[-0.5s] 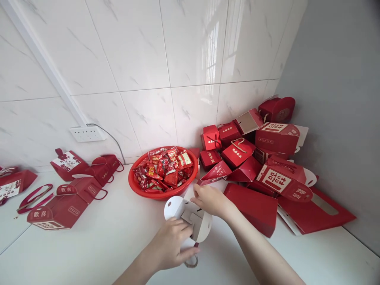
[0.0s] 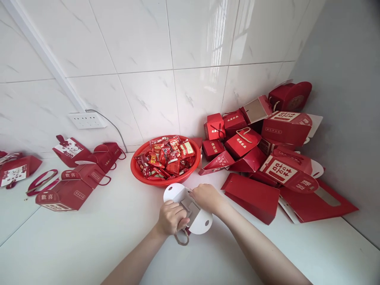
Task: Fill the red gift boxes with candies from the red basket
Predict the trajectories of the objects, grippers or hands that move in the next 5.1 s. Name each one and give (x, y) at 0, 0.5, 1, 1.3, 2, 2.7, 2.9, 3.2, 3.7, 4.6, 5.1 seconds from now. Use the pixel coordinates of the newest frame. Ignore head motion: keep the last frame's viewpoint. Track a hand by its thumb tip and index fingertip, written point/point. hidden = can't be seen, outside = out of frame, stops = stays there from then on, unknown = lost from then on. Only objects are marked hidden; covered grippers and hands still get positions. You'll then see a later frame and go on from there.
large red snack packet: hidden hidden hidden hidden hidden hidden hidden hidden hidden (160, 170) (165, 159)
left hand: (187, 219)/(182, 222) (180, 212)/(188, 199) (182, 197)/(191, 196) (182, 189)/(192, 192) (180, 189)/(189, 188) (178, 185)/(187, 186) (173, 188)/(177, 190) (147, 172)/(149, 168) (152, 158)/(152, 159) (160, 162)/(159, 164) (159, 153)/(158, 153)
right hand: (192, 194)/(195, 199) (192, 201)/(195, 196) (194, 233)/(194, 200) (191, 225)/(193, 192) unknown

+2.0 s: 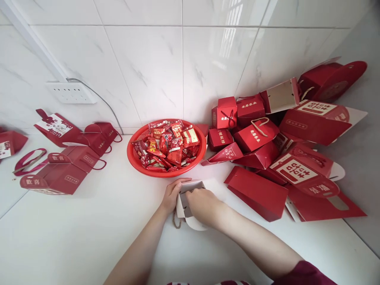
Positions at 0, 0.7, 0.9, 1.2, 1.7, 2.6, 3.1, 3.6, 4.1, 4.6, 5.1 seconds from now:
large red snack packet: hidden hidden hidden hidden hidden (159, 161) (167, 150) (190, 152) (193, 151) (195, 152) (199, 155)
left hand: (182, 182)/(191, 181) (179, 178)/(188, 178) (174, 182)/(178, 182) (145, 163)/(148, 158) (151, 147)/(150, 147) (160, 152)/(159, 153) (159, 142)/(158, 142) (191, 162)/(194, 156) (195, 160)/(198, 156) (194, 161)/(196, 162) (189, 168)/(185, 173)

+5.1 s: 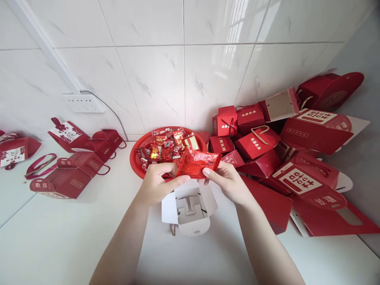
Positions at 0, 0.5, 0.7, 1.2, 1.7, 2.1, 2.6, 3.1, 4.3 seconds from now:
large red snack packet: (198, 164) (185, 158) (175, 134) hidden hidden hidden hidden hidden hidden
small red and white wrapped candy: hidden hidden hidden hidden (153, 167) (156, 167) (186, 219) stops
red wrapped candy with round white emblem: hidden hidden hidden hidden hidden hidden hidden (154, 166) (178, 215)
left hand: (187, 177)/(184, 182) (171, 195)/(171, 198) (160, 194)/(162, 189) (159, 189)/(149, 175) (157, 189)/(151, 178) (158, 189)/(151, 177) (141, 186)/(144, 177) (155, 167)/(151, 167) (166, 175)/(173, 170)
right hand: (204, 171)/(200, 174) (189, 159)/(193, 163) (181, 138)/(182, 142) (160, 157)/(156, 160) (152, 169)/(148, 165) (157, 168)/(152, 161) (184, 213)/(177, 193) (212, 208)/(204, 194) (218, 201)/(213, 190)

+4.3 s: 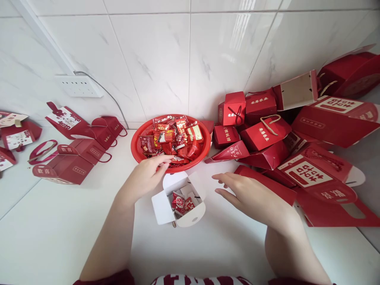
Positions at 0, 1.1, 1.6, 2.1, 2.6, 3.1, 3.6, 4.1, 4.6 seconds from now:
left hand: (168, 163)/(175, 158) (158, 155)/(164, 155) (161, 160)/(163, 155) (164, 159)/(163, 155) (165, 159)/(163, 155) (167, 157)/(166, 153) (149, 148)/(147, 150) (167, 127)/(167, 121) (165, 159)/(164, 156)
right hand: (220, 189)/(215, 179) (210, 185)/(208, 188) (209, 186)/(208, 191) (211, 185)/(211, 189) (217, 181)/(214, 185) (219, 182)/(215, 186) (216, 181)/(214, 185) stops

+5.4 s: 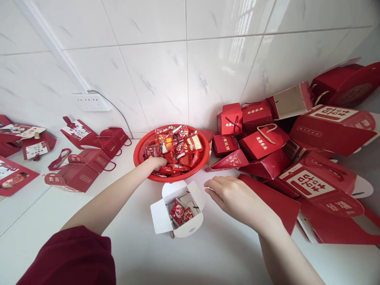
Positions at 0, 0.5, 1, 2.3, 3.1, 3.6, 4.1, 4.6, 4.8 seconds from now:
red gift box with tan rope handle: (180, 209) (180, 209) (180, 209) (180, 209) (180, 209) (181, 210) (193, 221) (193, 225) (189, 222)
right hand: (212, 189)/(212, 193) (213, 190)/(214, 195) (211, 190)/(212, 194) (211, 190)/(211, 191) (213, 197)/(212, 197) (207, 221)/(202, 199) (203, 224)/(198, 212) (200, 222)/(197, 210) (201, 225)/(195, 212)

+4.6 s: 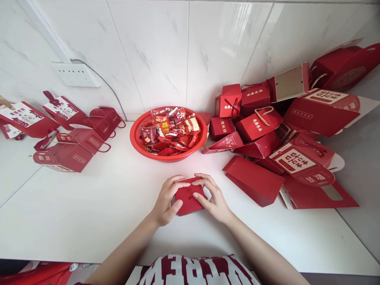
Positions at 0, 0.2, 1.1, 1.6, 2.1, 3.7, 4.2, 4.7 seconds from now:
red gift box with tan rope handle: (189, 197) (185, 195) (166, 192) (53, 203) (50, 186) hidden hidden (46, 183)
red gift box with double-happiness print and red handle: (303, 162) (303, 162) (303, 162) (303, 162) (303, 162) (303, 162) (303, 162) (253, 172)
left hand: (184, 200)/(190, 185) (179, 193)/(185, 180) (175, 200)/(173, 177) (58, 187)/(36, 183) (63, 173)/(33, 167) unknown
right hand: (196, 193)/(193, 184) (196, 196)/(191, 186) (195, 202)/(185, 199) (195, 204)/(186, 201) (194, 203)/(185, 201) (193, 197)/(188, 197) (317, 172)/(343, 172) (285, 191)/(281, 186)

